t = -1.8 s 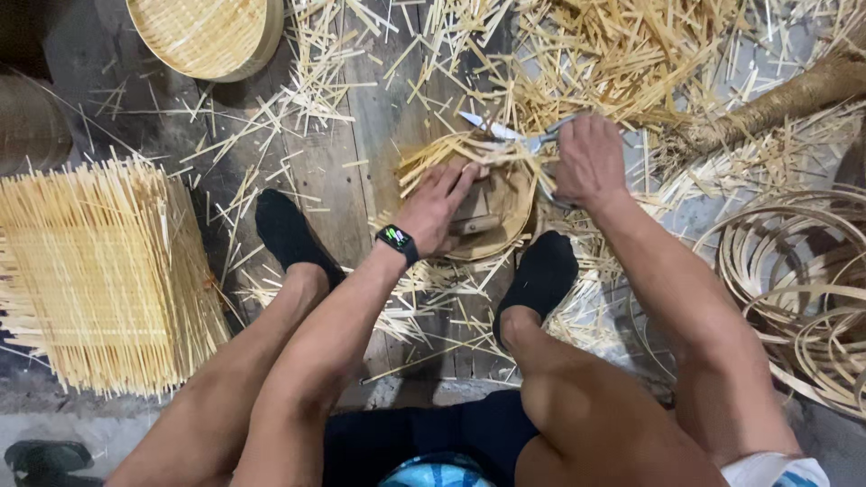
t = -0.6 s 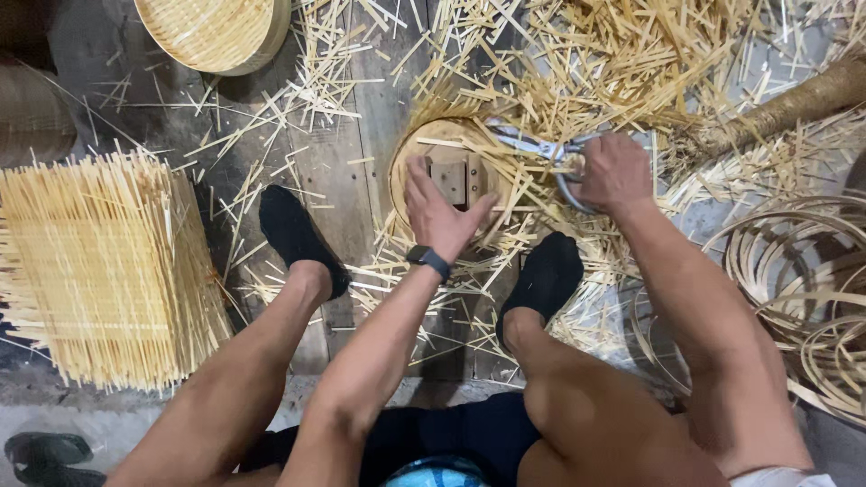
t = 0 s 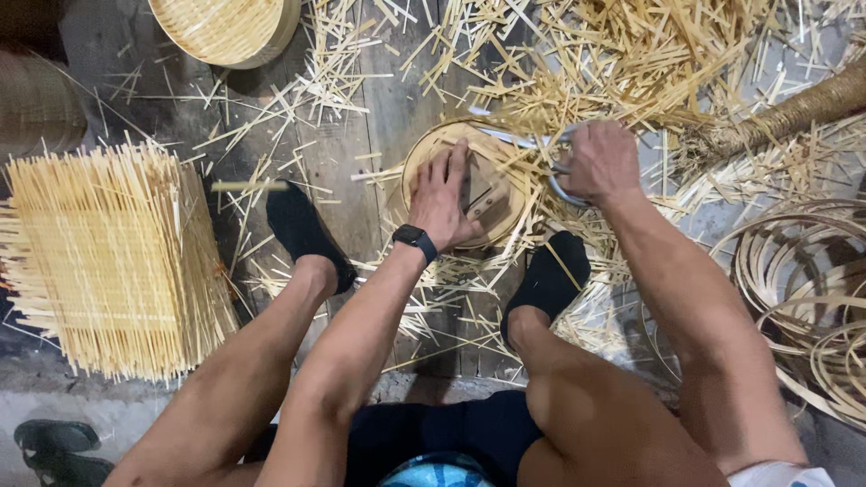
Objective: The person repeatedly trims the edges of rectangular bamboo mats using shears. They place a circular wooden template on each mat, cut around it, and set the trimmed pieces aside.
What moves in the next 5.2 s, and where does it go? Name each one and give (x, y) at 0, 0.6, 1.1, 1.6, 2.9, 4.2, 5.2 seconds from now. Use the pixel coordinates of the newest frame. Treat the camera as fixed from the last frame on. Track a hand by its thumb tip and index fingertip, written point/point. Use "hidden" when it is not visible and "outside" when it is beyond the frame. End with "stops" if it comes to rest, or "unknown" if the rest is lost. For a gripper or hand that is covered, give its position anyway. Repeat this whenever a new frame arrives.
large metal shears: (544, 146) (552, 148) (641, 236) (658, 112) (657, 162) (620, 134) (620, 134)
round wooden template with handle: (468, 187) (456, 188) (460, 161) (460, 193) (479, 208) (475, 180) (496, 190)
round woven bamboo tray: (468, 183) (455, 185) (461, 158) (463, 188) (484, 201) (475, 181) (474, 169)
left hand: (477, 228)/(460, 139) (452, 231)/(485, 162) (495, 178)/(419, 128) (491, 236)/(462, 149) (493, 143)/(479, 137) (428, 206)/(437, 201) (442, 190)/(441, 165)
right hand: (561, 163)/(590, 147) (574, 162)/(594, 156) (638, 260)/(646, 255) (632, 128)/(667, 143) (635, 139)/(608, 140) (529, 223)/(525, 225) (478, 223)/(531, 163)

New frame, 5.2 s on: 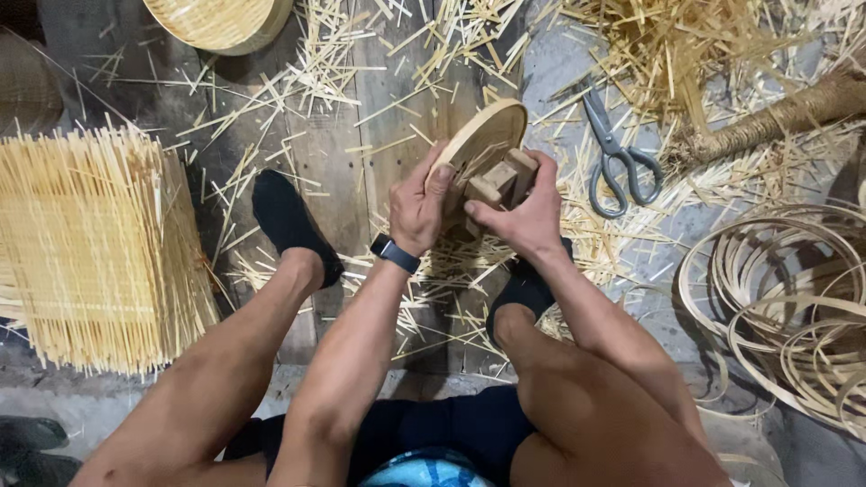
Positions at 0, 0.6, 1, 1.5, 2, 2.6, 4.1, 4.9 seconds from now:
round wooden template with handle: (492, 173) (579, 182) (588, 177) (593, 179) (550, 173) (457, 150) (480, 146) hidden
round woven bamboo tray: (474, 149) (412, 149) (402, 79) outside outside outside stops
woven bamboo mat: (81, 250) (81, 250) (81, 250) (81, 250) (81, 250) (81, 250) (81, 250) (479, 159)
left hand: (441, 169)/(439, 147) (441, 178)/(422, 163) (388, 164)/(401, 141) (258, 55)/(258, 24) (269, 50)/(249, 12) (395, 130)/(388, 115) outside (447, 211)/(425, 163)
right hand: (474, 204)/(528, 149) (606, 201)/(610, 158) (616, 193)/(623, 154) (616, 195)/(629, 158) (573, 191)/(577, 142) (505, 151)/(496, 156) (558, 189)/(540, 194) (548, 181)/(549, 164)

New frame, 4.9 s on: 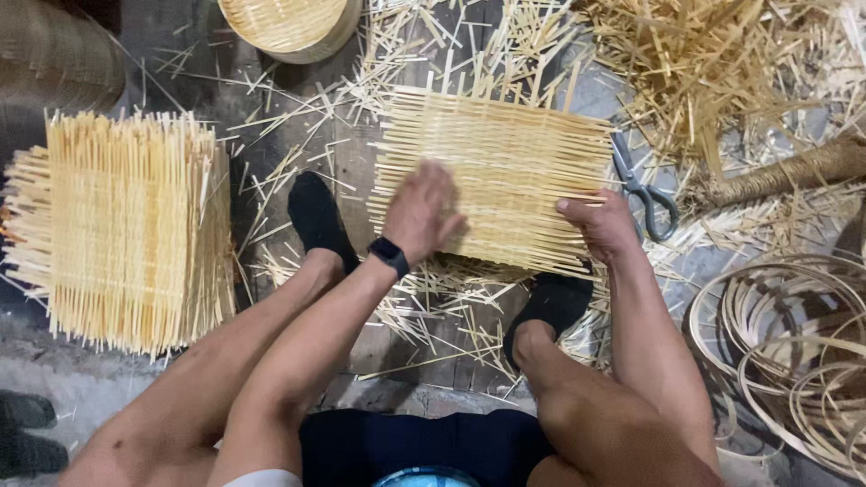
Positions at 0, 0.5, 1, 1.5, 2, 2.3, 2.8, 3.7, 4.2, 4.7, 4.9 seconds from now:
woven bamboo mat: (494, 180) (494, 177) (490, 176) (483, 164) (472, 168) (472, 162) (466, 159) (492, 170) stops
thin bamboo hoop: hidden hidden hidden hidden outside outside outside (643, 178) (544, 167) (483, 174) (487, 167)
left hand: (460, 225)/(445, 176) (457, 220)/(436, 165) (455, 238)/(477, 187) (462, 235)/(488, 197) (455, 243)/(484, 200) (451, 242)/(481, 196) (445, 237)/(469, 192) (503, 101)/(534, 123) (452, 86)/(453, 115) (422, 164)/(416, 148) (424, 163)/(418, 150)
right hand: (559, 206)/(560, 191) (563, 207)/(603, 186) (523, 215)/(549, 194) (600, 237)/(636, 215) outside outside outside outside/(773, 168) (677, 142)/(635, 158) (548, 176)/(558, 160) (549, 172)/(557, 162)

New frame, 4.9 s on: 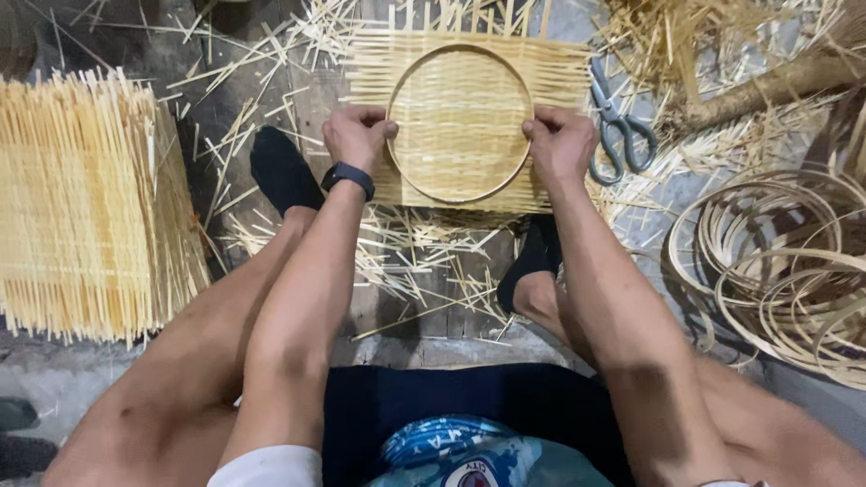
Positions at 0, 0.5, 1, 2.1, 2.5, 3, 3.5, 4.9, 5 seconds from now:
large metal shears: (610, 118) (610, 118) (610, 118) (610, 118) (610, 118) (610, 118) (610, 118) (587, 174) (591, 169)
woven bamboo mat: (463, 122) (463, 122) (463, 122) (475, 111) (463, 121) (452, 122) (450, 122) (443, 127) (441, 129)
thin bamboo hoop: (460, 124) (463, 133) (458, 132) (470, 115) (462, 115) (452, 118) (451, 122) (444, 126) (442, 128)
left hand: (390, 127)/(380, 112) (392, 137)/(385, 123) (391, 118)/(386, 119) (458, 34)/(454, 30) (458, 25)/(449, 37) (447, 25)/(429, 45) (414, 40)/(406, 75) (467, 145)/(405, 78) (466, 149)/(408, 80)
right hand: (530, 123)/(537, 111) (534, 122)/(540, 115) (531, 123)/(537, 117) (434, 186)/(429, 136) (480, 32)/(478, 28) (495, 29)/(498, 54) (504, 38)/(504, 67) (567, 192)/(578, 203) (571, 184)/(575, 199)

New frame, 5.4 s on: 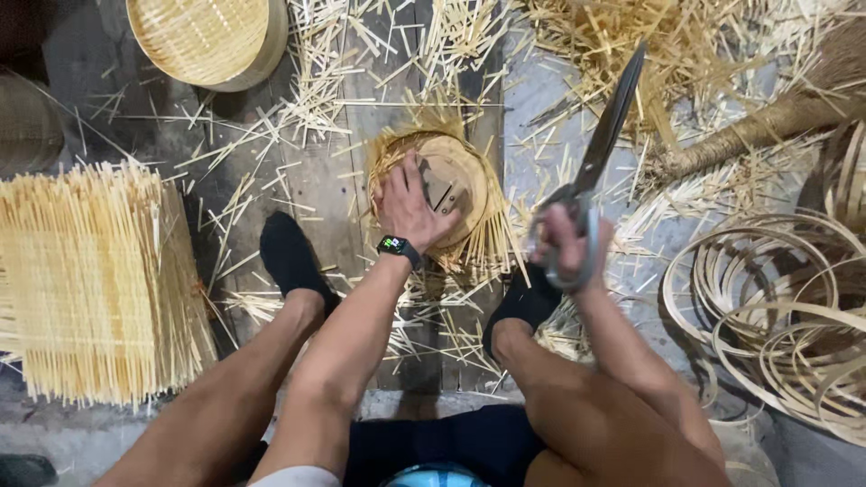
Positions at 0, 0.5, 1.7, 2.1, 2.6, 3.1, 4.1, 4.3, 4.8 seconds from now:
large metal shears: (585, 189) (555, 210) (525, 179) (511, 169) (515, 169) (522, 176) (523, 174) (517, 170) (521, 177)
round wooden template with handle: (440, 189) (439, 193) (455, 208) (449, 211) (459, 204) (447, 208) (443, 205) (452, 205) (449, 209)
woven bamboo mat: (440, 189) (439, 193) (451, 208) (446, 211) (452, 202) (441, 204) (443, 202) (452, 203) (449, 209)
thin bamboo hoop: (437, 189) (436, 193) (451, 208) (446, 211) (455, 202) (444, 206) (443, 205) (452, 205) (449, 209)
left hand: (455, 211)/(410, 146) (462, 218)/(420, 148) (453, 238)/(467, 168) (441, 247)/(478, 185) (463, 229)/(445, 172) (456, 243)/(450, 180) (483, 236)/(446, 169) (476, 250)/(462, 179) (476, 237)/(445, 175)
right hand: (550, 211)/(544, 223) (534, 227)/(562, 231) (539, 191)/(561, 179) (532, 188)/(551, 169) (538, 183)/(562, 169) (542, 192)/(566, 173) (540, 186)/(563, 168) stops

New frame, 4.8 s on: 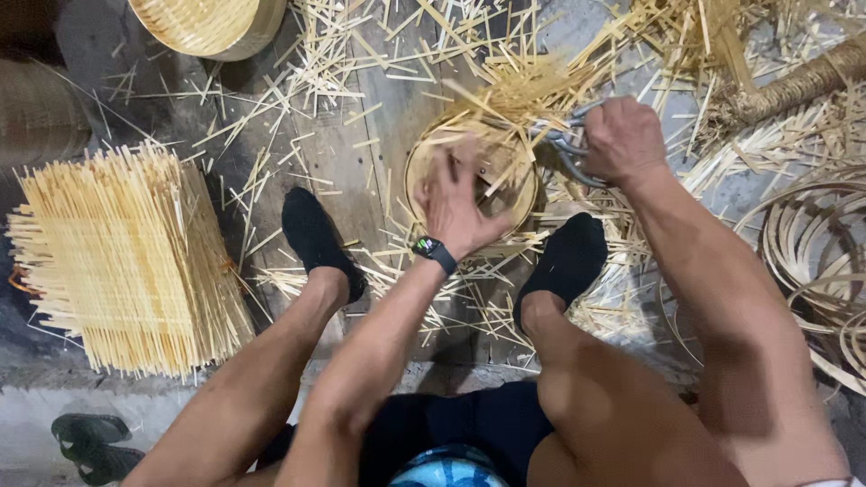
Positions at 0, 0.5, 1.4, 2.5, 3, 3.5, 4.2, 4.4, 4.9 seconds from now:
large metal shears: (555, 135) (562, 138) (547, 136) (683, 63) (647, 108) stops
round wooden template with handle: (472, 179) (475, 176) (477, 185) (490, 194) (490, 194) (486, 189) (481, 171) (477, 171) (525, 169)
woven bamboo mat: (472, 179) (475, 176) (477, 185) (483, 193) (491, 193) (487, 189) (483, 171) (479, 168) (503, 147)
thin bamboo hoop: (472, 179) (475, 176) (477, 185) (483, 193) (491, 193) (487, 189) (483, 171) (479, 168) (503, 147)
left hand: (503, 206)/(466, 142) (513, 201)/(482, 134) (496, 230)/(512, 175) (469, 135)/(454, 107) (496, 129)/(489, 122) (429, 164)/(427, 161) (439, 207)/(445, 201) (448, 216)/(453, 210) (467, 206)/(459, 180)
right hand: (580, 140)/(604, 125) (585, 154)/(608, 131) (574, 155)/(608, 137) (681, 82)/(694, 90) (539, 177)/(548, 172) (541, 198)/(543, 199) (534, 204)/(531, 210) (531, 201)/(529, 207) (509, 205)/(566, 138)

